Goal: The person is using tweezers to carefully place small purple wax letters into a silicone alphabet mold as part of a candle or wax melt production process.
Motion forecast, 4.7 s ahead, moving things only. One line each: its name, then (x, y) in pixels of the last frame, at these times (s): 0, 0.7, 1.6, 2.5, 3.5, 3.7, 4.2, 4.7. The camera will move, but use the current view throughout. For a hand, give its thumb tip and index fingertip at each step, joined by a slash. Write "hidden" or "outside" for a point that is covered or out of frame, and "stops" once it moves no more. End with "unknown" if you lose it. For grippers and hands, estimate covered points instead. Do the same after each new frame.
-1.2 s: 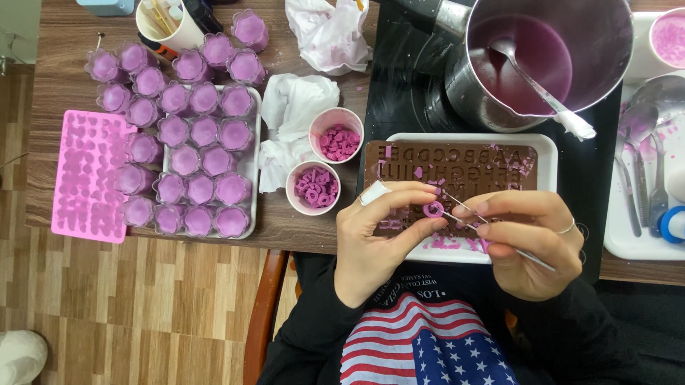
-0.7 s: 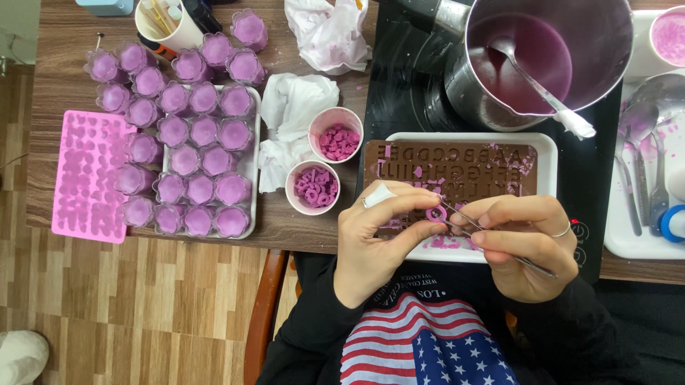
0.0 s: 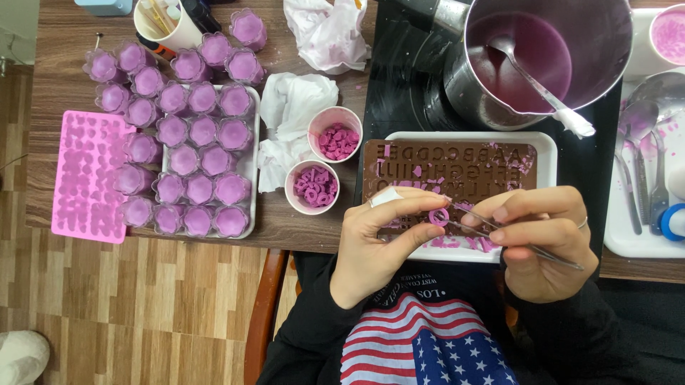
metal tweezers: (514, 241) (508, 233) (514, 230) (511, 232) (505, 237) (512, 231) (502, 218) (472, 214)
purple wax letter O: (439, 216) (438, 210) (440, 210) (439, 213) (437, 210) (437, 211) (345, 206) hidden
left hand: (441, 230)/(442, 201) (439, 226)/(441, 195) (440, 227)/(442, 196) (440, 229)/(443, 200) (437, 223)/(436, 194) (439, 224)/(434, 198) (352, 216)/(339, 191) (315, 208)/(308, 181)
right hand: (518, 255)/(499, 233) (502, 243)/(497, 226) (502, 225)/(504, 217) (499, 228)/(500, 221) (488, 227)/(493, 223) (503, 223)/(506, 218) (489, 216)/(492, 209) (457, 206)/(463, 206)

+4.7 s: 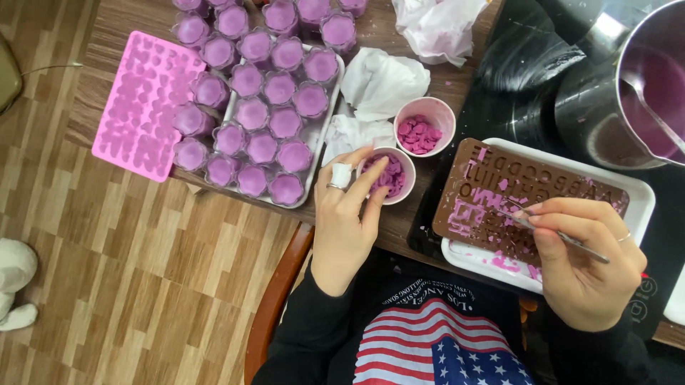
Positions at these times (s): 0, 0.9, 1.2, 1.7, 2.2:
metal tweezers: (550, 232) (595, 227) hidden hidden hidden
left hand: (382, 188)/(385, 159) (471, 199)/(465, 147) (488, 204)/(468, 144) (491, 213)/(466, 146) (493, 215)/(470, 148)
right hand: (536, 220)/(541, 222) (587, 214)/(575, 214) (562, 222)/(557, 214) (508, 229)/(515, 201) (515, 220)/(525, 202)

